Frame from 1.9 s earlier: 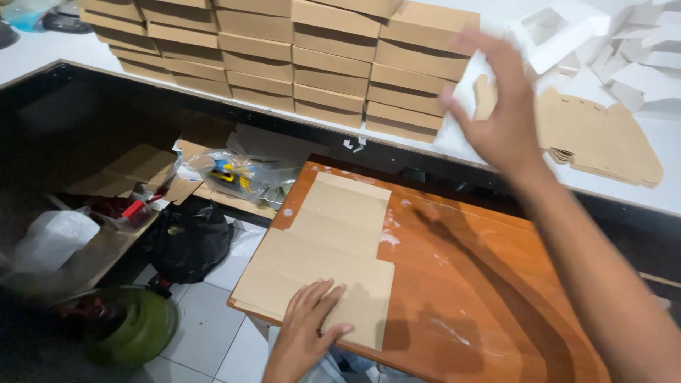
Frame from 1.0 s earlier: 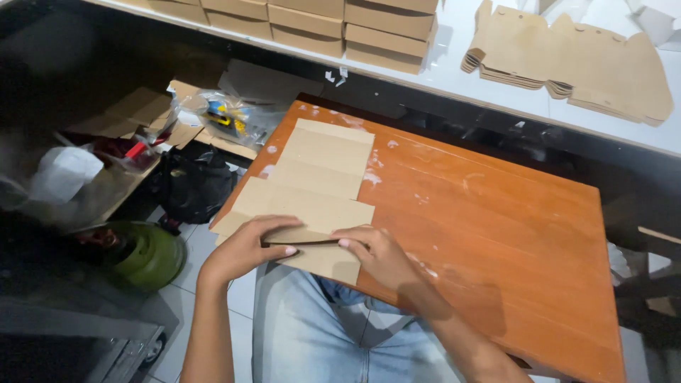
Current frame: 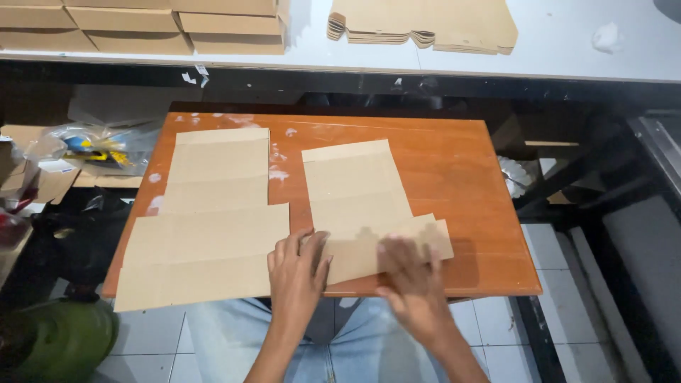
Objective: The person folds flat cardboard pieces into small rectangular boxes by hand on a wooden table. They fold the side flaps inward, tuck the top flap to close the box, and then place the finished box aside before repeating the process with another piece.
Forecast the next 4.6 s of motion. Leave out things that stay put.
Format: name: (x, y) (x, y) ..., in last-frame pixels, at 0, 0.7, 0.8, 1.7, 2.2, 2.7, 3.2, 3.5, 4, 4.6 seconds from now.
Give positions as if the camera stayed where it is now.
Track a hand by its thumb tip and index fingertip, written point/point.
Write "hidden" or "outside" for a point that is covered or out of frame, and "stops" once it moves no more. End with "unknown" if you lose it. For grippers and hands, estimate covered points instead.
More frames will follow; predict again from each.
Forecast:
brown cardboard box blank: (364, 218) (358, 218) (357, 216) (366, 221) (364, 215) (370, 219) (369, 213) (372, 209) (377, 194) (380, 192)
left hand: (325, 258)/(326, 237) (338, 267)/(341, 235) (339, 267)/(341, 236) (348, 277)/(350, 245) (348, 291)/(369, 262) (370, 301)/(374, 280) (342, 308)/(375, 248) (335, 239)/(348, 228) (346, 195)/(356, 156) (379, 218)/(376, 187)
right hand: (381, 288)/(382, 249) (411, 279)/(417, 242) (379, 288)/(396, 244) (371, 304)/(368, 264) (435, 221)/(431, 188) (373, 165)/(376, 129) (363, 162)/(367, 129) (366, 176)/(359, 144) (418, 119)/(399, 115) (389, 151)/(390, 129)

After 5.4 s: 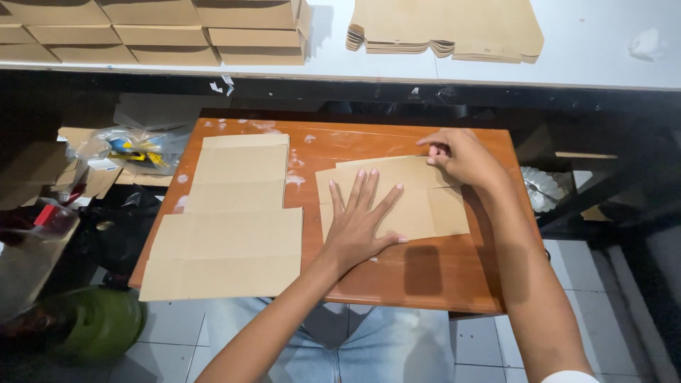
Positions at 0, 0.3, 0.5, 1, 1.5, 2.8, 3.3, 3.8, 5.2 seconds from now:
brown cardboard box blank: (399, 204) (380, 228) (381, 247) (373, 233) (377, 239) (376, 222) (373, 223) (380, 227) (392, 228)
left hand: (408, 238)/(400, 187) (281, 224)/(292, 205) (342, 201)/(346, 184) (368, 178)/(361, 148) (356, 166)/(355, 168) (368, 190)/(368, 162) (370, 201)/(365, 157) (364, 215)/(360, 167) (324, 295)/(312, 262)
right hand: (430, 166)/(419, 148) (465, 275)/(440, 268) (450, 321)/(427, 305) (428, 313)/(415, 288) (371, 175)/(363, 157) (392, 200)/(395, 200) (362, 189)/(364, 160) (403, 207)/(406, 169) (355, 308)/(350, 255)

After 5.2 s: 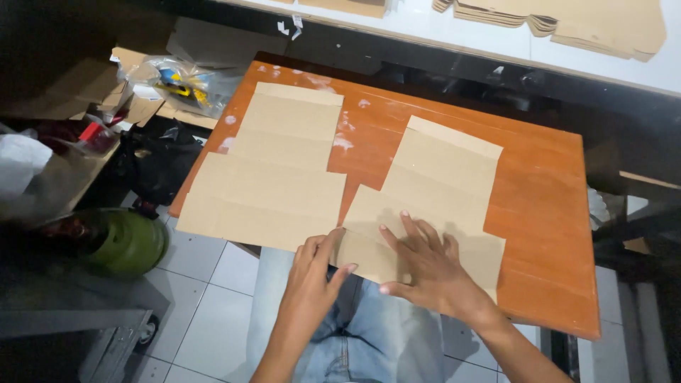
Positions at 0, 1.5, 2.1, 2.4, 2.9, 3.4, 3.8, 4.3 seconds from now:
left hand: (352, 264)/(344, 229) (370, 276)/(391, 260) (378, 270)/(374, 251) (373, 241)/(360, 199) (396, 260)/(388, 229) (394, 258)/(390, 248) (391, 253)/(388, 248) (389, 212)/(373, 191)
right hand: (378, 284)/(382, 231) (393, 264)/(387, 232) (381, 284)/(381, 258) (403, 283)/(399, 272) (418, 266)/(411, 262) (388, 234)/(386, 197) (387, 227)/(378, 196) (383, 191)/(397, 146)

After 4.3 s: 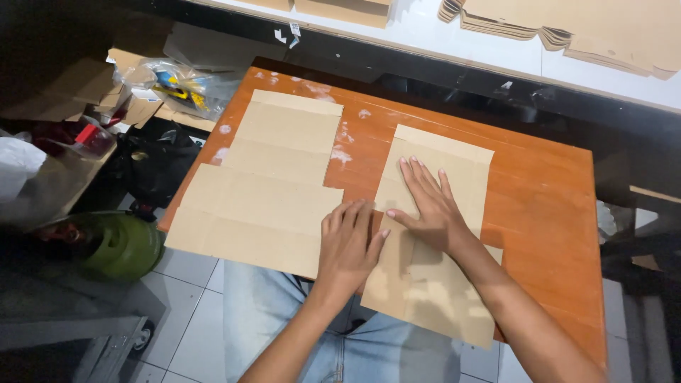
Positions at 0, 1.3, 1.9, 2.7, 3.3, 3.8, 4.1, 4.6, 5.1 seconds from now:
left hand: (389, 235)/(373, 211) (414, 243)/(408, 213) (421, 200)/(403, 171) (432, 216)/(416, 182) (435, 216)/(417, 182) (435, 214)/(417, 182) (434, 213)/(417, 182) (435, 216)/(417, 183) (433, 210)/(415, 174)
right hand: (383, 211)/(399, 163) (399, 200)/(398, 174) (431, 165)/(440, 135) (406, 167)/(405, 149) (409, 152)/(411, 137) (414, 145)/(413, 145) (421, 158)/(410, 140) (423, 148)/(411, 133) (461, 173)/(477, 142)

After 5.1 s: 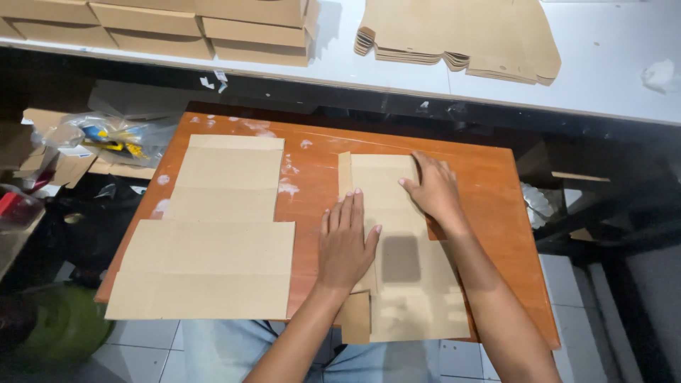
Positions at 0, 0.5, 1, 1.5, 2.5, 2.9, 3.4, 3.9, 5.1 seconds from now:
brown cardboard box blank: (392, 243) (392, 249) (390, 249) (390, 250) (380, 247) stops
left hand: (381, 226)/(360, 193) (361, 223)/(360, 198) (374, 224)/(357, 198) (373, 225)/(357, 201) (358, 232)/(359, 200) (373, 229)/(367, 204) (373, 228)/(373, 207) (372, 230)/(372, 207) (383, 239)/(387, 219)
right hand: (404, 184)/(413, 154) (391, 181)/(389, 152) (375, 183)/(380, 163) (389, 170)/(391, 157) (380, 187)/(378, 184) (381, 190)/(377, 165) (388, 206)/(381, 191) (394, 236)/(393, 203) (407, 265)/(405, 244)

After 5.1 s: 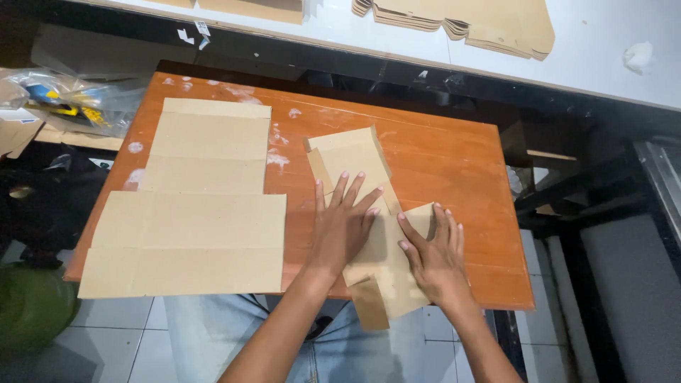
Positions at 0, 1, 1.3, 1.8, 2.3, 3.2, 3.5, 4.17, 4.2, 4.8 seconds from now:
brown cardboard box blank: (372, 223) (374, 222) (366, 223) (369, 222) (367, 220) (365, 221) (372, 222) (363, 216) (363, 216) (362, 200)
left hand: (380, 211)/(382, 191) (385, 218)/(381, 191) (384, 216)/(380, 191) (384, 215)/(381, 190) (384, 216)/(381, 189) (385, 219)/(383, 190) (343, 240)/(348, 212) (385, 304)/(378, 257) (385, 309)/(378, 257) (336, 250)/(328, 211)
right hand: (402, 237)/(399, 217) (398, 230)/(397, 209) (403, 247)/(401, 227) (432, 291)/(455, 256) (409, 279)/(411, 256) (440, 339)/(430, 313) (493, 295)/(487, 283) (414, 290)/(421, 226) (414, 286)/(419, 225) (408, 226)/(398, 184)

